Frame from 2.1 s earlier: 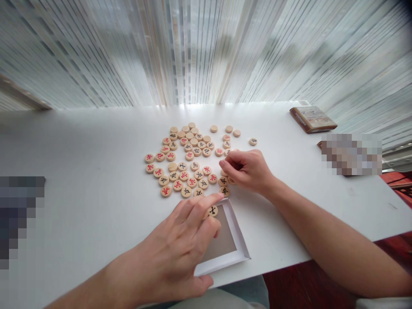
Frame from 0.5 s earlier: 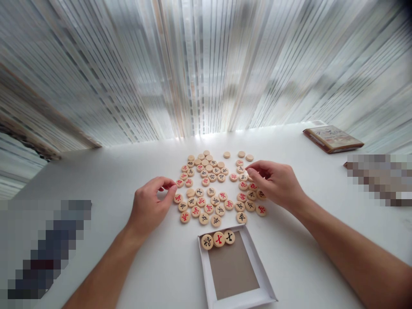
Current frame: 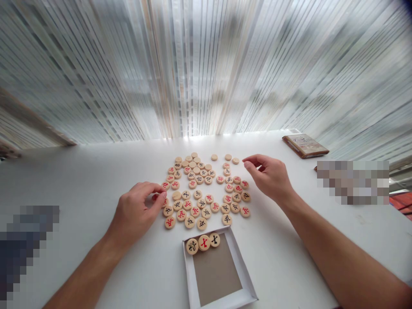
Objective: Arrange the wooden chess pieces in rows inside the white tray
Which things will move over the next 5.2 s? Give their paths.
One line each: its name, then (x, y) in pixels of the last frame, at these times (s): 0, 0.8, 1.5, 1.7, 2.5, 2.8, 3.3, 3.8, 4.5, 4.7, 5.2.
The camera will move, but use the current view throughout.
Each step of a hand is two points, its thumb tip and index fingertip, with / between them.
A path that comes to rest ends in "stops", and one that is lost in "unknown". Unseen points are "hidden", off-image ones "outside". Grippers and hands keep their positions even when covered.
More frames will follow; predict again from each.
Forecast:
left hand: (165, 193)/(165, 195) (160, 192)/(163, 190) (153, 188)/(157, 187) (151, 188)/(157, 186) (169, 182)/(172, 181) (173, 158)/(174, 157) (180, 158)/(179, 159) (180, 163)/(182, 161) (189, 163)/(187, 163) stops
right hand: (246, 163)/(242, 164) (237, 174)/(237, 177) (228, 194)/(228, 198) (225, 194)/(225, 199) (235, 172)/(230, 174) (238, 167)/(233, 168) (212, 141)/(208, 143) (198, 160)/(196, 161) (200, 164)/(198, 161) (202, 161)/(201, 161) (206, 159)/(204, 158)

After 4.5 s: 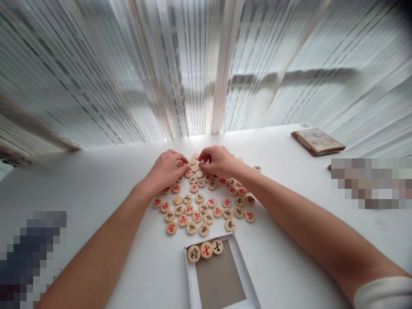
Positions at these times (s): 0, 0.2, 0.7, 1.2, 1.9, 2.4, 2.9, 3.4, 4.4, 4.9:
round wooden chess piece with black 士 character: hidden hidden hidden (208, 163) (205, 184) (209, 177) (194, 195) (199, 225) (202, 228) (210, 237)
left hand: (190, 165)/(188, 165) (190, 165)/(188, 165) (188, 167)/(186, 164) (190, 169)/(189, 169) (189, 182)/(189, 187) (191, 202)/(191, 201) (199, 206)/(199, 195) (201, 227)/(204, 212) (202, 231)/(202, 215) (213, 242)/(216, 225)
right hand: (202, 165)/(199, 162) (203, 162)/(202, 162) (207, 160)/(205, 159) (210, 163)/(205, 164) (207, 188)/(208, 192) (210, 180)/(210, 184) (193, 196)/(196, 200) (196, 229)/(200, 222) (201, 248)/(202, 221) (199, 258)/(212, 240)

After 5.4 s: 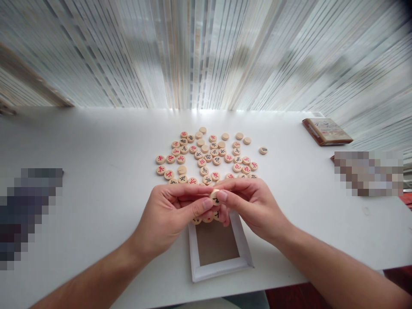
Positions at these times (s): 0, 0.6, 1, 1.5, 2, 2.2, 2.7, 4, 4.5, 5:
left hand: (218, 201)/(218, 187) (223, 208)/(226, 190) (221, 207)/(222, 189) (219, 202)/(218, 192) (212, 191)/(216, 187) (213, 194)/(218, 186) (212, 191)/(224, 207) (222, 203)/(231, 196) (221, 200)/(227, 203) (215, 198)/(224, 201)
right hand: (213, 197)/(209, 200) (211, 209)/(217, 205) (210, 205)/(208, 204) (211, 204)/(208, 199) (212, 205)/(208, 189) (212, 203)/(206, 188) (210, 207)/(206, 193) (217, 196)/(213, 192) (212, 223)/(212, 198) (215, 205)/(209, 195)

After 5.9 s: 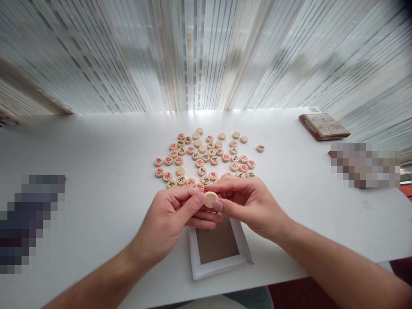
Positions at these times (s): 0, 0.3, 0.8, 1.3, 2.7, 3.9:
round wooden chess piece with black 士 character: (210, 200) (209, 198) (211, 200) (209, 202) (219, 213) (217, 213)
left hand: (212, 194)/(219, 201) (210, 191)/(219, 199) (210, 194)/(217, 201) (212, 199)/(229, 199) (199, 194)/(207, 196) (152, 155)/(160, 159)
right hand: (211, 204)/(205, 190) (213, 206)/(203, 188) (214, 207)/(203, 191) (208, 210)/(202, 194) (221, 219)/(215, 213) (241, 171)/(239, 176)

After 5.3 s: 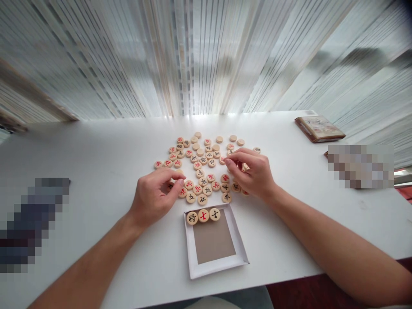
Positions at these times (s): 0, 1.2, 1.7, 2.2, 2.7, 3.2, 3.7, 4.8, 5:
round wooden chess piece with red 相 character: (223, 160) (223, 160) (223, 160) (222, 162) (226, 159) (207, 183) (203, 194) (205, 194) (208, 196)
left hand: (181, 179)/(184, 181) (168, 169)/(171, 168) (165, 169)/(168, 167) (170, 171)/(174, 170) (174, 175)/(180, 177) (199, 195)/(199, 187) (205, 196)/(204, 191) (207, 195)/(206, 186) (208, 199)/(207, 188)
right hand: (228, 160)/(225, 167) (254, 134)/(249, 138) (231, 155)/(228, 155) (221, 163)/(221, 160) (225, 161)/(222, 158) (207, 187)/(206, 176) (202, 205)/(202, 189) (203, 213)/(201, 187) (201, 214)/(202, 193)

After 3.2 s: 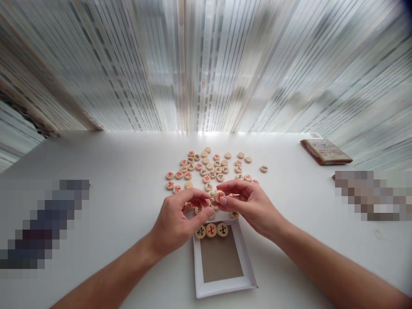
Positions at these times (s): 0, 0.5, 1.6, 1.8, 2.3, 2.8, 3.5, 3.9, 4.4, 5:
round wooden chess piece with red 相 character: (220, 197) (216, 207) (218, 207) (220, 209) (221, 207) (219, 217) (224, 217) (224, 220) (218, 212) (215, 204)
left hand: (210, 208)/(211, 200) (216, 209)/(215, 204) (220, 208)/(218, 199) (220, 213)/(219, 202) (219, 219)/(222, 207) (221, 225)/(225, 210) (219, 225)/(230, 212) (219, 226)/(230, 214) (219, 222)/(221, 204) (216, 208)/(218, 196)
right hand: (219, 200)/(218, 190) (215, 218)/(214, 202) (215, 226)/(213, 200) (214, 227)/(214, 206) (214, 212)/(221, 214) (216, 210)/(218, 234) (217, 224)/(218, 237) (217, 233)/(220, 237) (221, 220)/(218, 213) (221, 214)/(215, 196)

